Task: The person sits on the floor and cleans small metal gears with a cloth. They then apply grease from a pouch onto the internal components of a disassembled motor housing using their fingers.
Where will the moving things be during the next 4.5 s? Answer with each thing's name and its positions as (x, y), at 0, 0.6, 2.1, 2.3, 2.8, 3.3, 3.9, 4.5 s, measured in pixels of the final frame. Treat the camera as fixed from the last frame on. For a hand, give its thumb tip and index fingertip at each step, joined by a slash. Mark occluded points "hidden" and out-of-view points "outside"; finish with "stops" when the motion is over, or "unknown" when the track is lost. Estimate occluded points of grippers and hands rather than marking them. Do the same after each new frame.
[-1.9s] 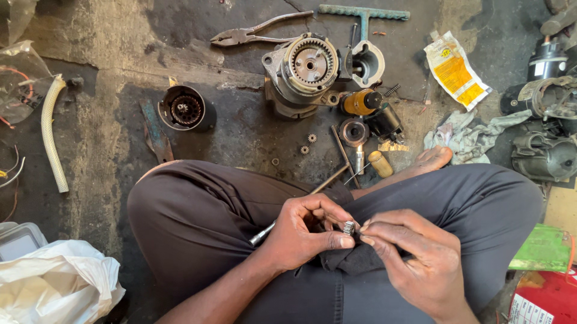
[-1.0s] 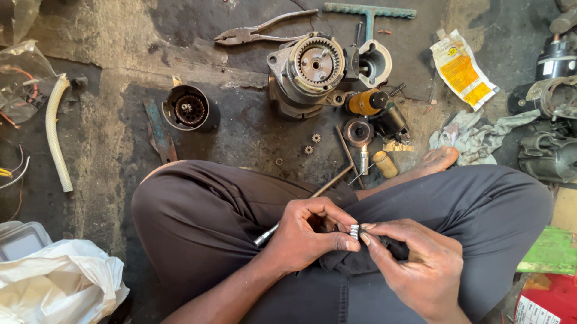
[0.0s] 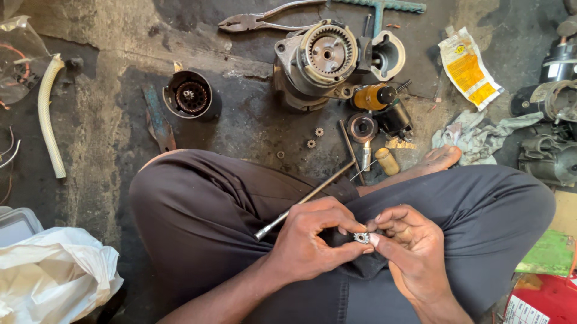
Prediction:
small metal gear: (362, 238) (359, 223) (362, 220) (362, 219) (357, 216) (361, 221) (363, 225) (366, 231)
awl with wooden handle: (385, 161) (385, 161) (394, 153) (447, 194) (448, 261) (449, 272) (466, 275) (457, 272)
left hand: (366, 250)/(360, 227) (357, 233)/(360, 216) (358, 227)/(367, 214) (358, 227)/(366, 214) (353, 222)/(362, 210) (354, 230)/(362, 212) (356, 232)/(367, 218) (360, 239)/(370, 223)
right hand: (375, 239)/(380, 222) (376, 238)/(388, 219) (393, 166)/(397, 152) (433, 189)/(426, 177) (426, 250)/(423, 240) (428, 254)/(424, 245) (443, 262)/(440, 250) (436, 264)/(432, 251)

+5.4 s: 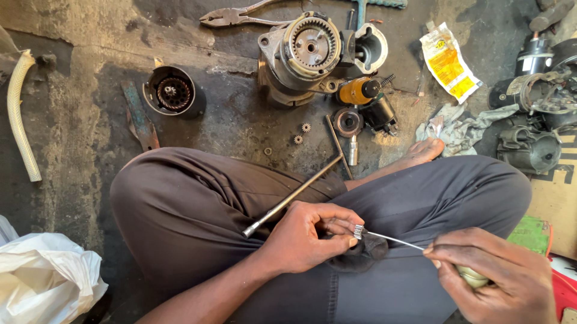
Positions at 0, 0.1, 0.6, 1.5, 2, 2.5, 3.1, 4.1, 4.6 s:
small metal gear: (358, 232) (359, 232) (360, 235) (359, 238) (365, 248) (361, 237) (359, 230) (363, 224) (359, 233)
black cloth: (360, 253) (360, 253) (360, 253) (360, 253) (360, 253) (360, 253) (362, 242) (362, 236) (356, 248)
awl with wooden handle: (462, 268) (459, 268) (455, 269) (456, 271) (427, 267) (440, 318) (391, 318) stops
left hand: (350, 242)/(359, 226) (350, 242)/(360, 226) (352, 245)/(361, 228) (349, 244)/(359, 230) (355, 257)/(366, 237) (351, 245)/(360, 227) (352, 241)/(349, 216) (349, 221)/(336, 224) (349, 239)/(362, 217)
right hand: (441, 264)/(437, 253) (436, 263)/(433, 251) (433, 263)/(430, 255) (433, 265)/(429, 256) (410, 258)/(405, 252) (432, 314)/(422, 299) (360, 232)/(363, 215) (359, 233)/(367, 213) (361, 240)/(357, 217)

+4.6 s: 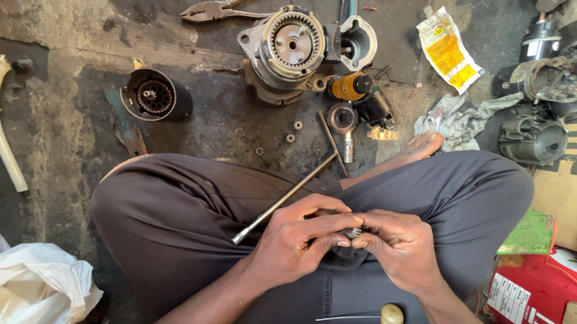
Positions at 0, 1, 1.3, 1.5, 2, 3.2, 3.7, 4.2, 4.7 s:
small metal gear: (354, 233) (331, 214) (341, 231) (338, 224) (338, 225) (339, 219) (341, 224) stops
left hand: (343, 241)/(356, 218) (325, 216)/(337, 209) (342, 242)/(340, 220) (338, 235)/(337, 213) (333, 238)/(336, 216) (337, 231)/(347, 215) (343, 241)/(345, 218) stops
right hand: (358, 240)/(354, 215) (371, 248)/(372, 232) (376, 221)/(379, 211) (371, 221)/(371, 210) (369, 237)/(343, 224) (385, 230)/(379, 218) (369, 234)/(377, 220) (358, 232)/(356, 223) (360, 230)/(361, 222)

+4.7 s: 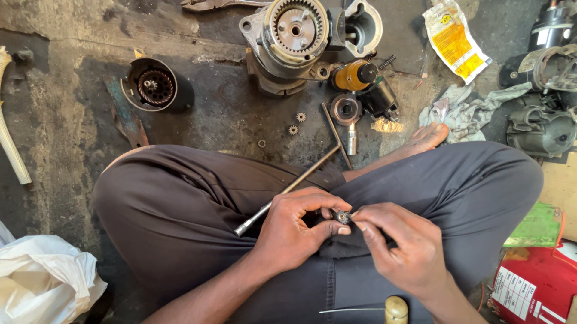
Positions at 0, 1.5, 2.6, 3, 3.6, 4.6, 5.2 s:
small metal gear: (343, 217) (343, 218) (339, 212) (339, 210) hidden hidden (369, 212)
black cloth: (350, 241) (345, 242) (342, 241) (345, 238) (347, 238) (341, 226) (345, 227)
left hand: (346, 231)/(345, 208) (341, 230)/(343, 208) (341, 223)/(339, 204) (343, 224)/(339, 203) (346, 233)/(343, 221) (346, 226)/(342, 203) (339, 231)/(337, 213)
right hand: (363, 222)/(364, 214) (360, 222)/(357, 217) (358, 219)/(352, 214) (377, 218)/(377, 210) (365, 220)/(355, 210) (355, 216)/(369, 210) (377, 221)/(385, 210)

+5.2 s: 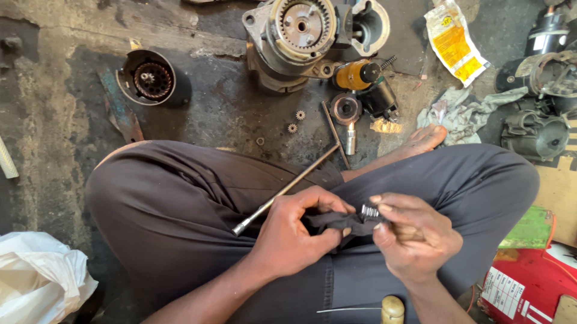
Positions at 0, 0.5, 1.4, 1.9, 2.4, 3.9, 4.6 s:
small metal gear: (370, 212) (375, 211) (367, 213) (363, 213) (352, 209) (349, 215) (353, 227)
black cloth: (345, 226) (355, 226) (343, 223) (353, 233) (350, 232) (363, 215) (364, 238)
left hand: (340, 229)/(339, 212) (334, 224)/(343, 215) (339, 210)/(331, 213) (347, 216)/(346, 208) (346, 217)/(348, 201) (339, 215)/(348, 210) (344, 231)/(356, 222)
right hand: (377, 220)/(385, 209) (380, 221)/(389, 206) (351, 217)/(366, 218) (373, 219)/(379, 209) (372, 214)/(374, 199) (380, 228)/(383, 185) (385, 239)/(382, 228)

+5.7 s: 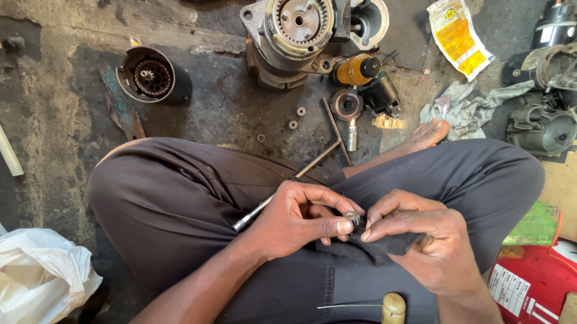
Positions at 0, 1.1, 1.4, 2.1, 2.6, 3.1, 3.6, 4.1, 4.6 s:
small metal gear: (352, 219) (352, 220) (353, 221) (352, 220) (349, 220) (351, 218) (351, 212) (349, 212) (345, 210)
black cloth: (371, 243) (362, 237) (363, 237) (359, 237) (357, 237) (359, 236) (359, 233) (351, 230) (349, 232)
left hand: (347, 225)/(356, 214) (345, 226)/(351, 215) (346, 228)/(352, 217) (347, 228)/(351, 218) (345, 228)/(346, 213) (344, 227)/(347, 214) (346, 221)/(349, 202) (342, 216)/(346, 204) (339, 217)/(340, 204)
right hand: (380, 248)/(372, 233) (369, 225)/(367, 218) (369, 232)/(366, 215) (366, 225)/(365, 217) (363, 232)/(359, 215) (366, 221)/(367, 213) (367, 210)/(369, 200) (360, 220)/(368, 208) (360, 223)/(360, 211)

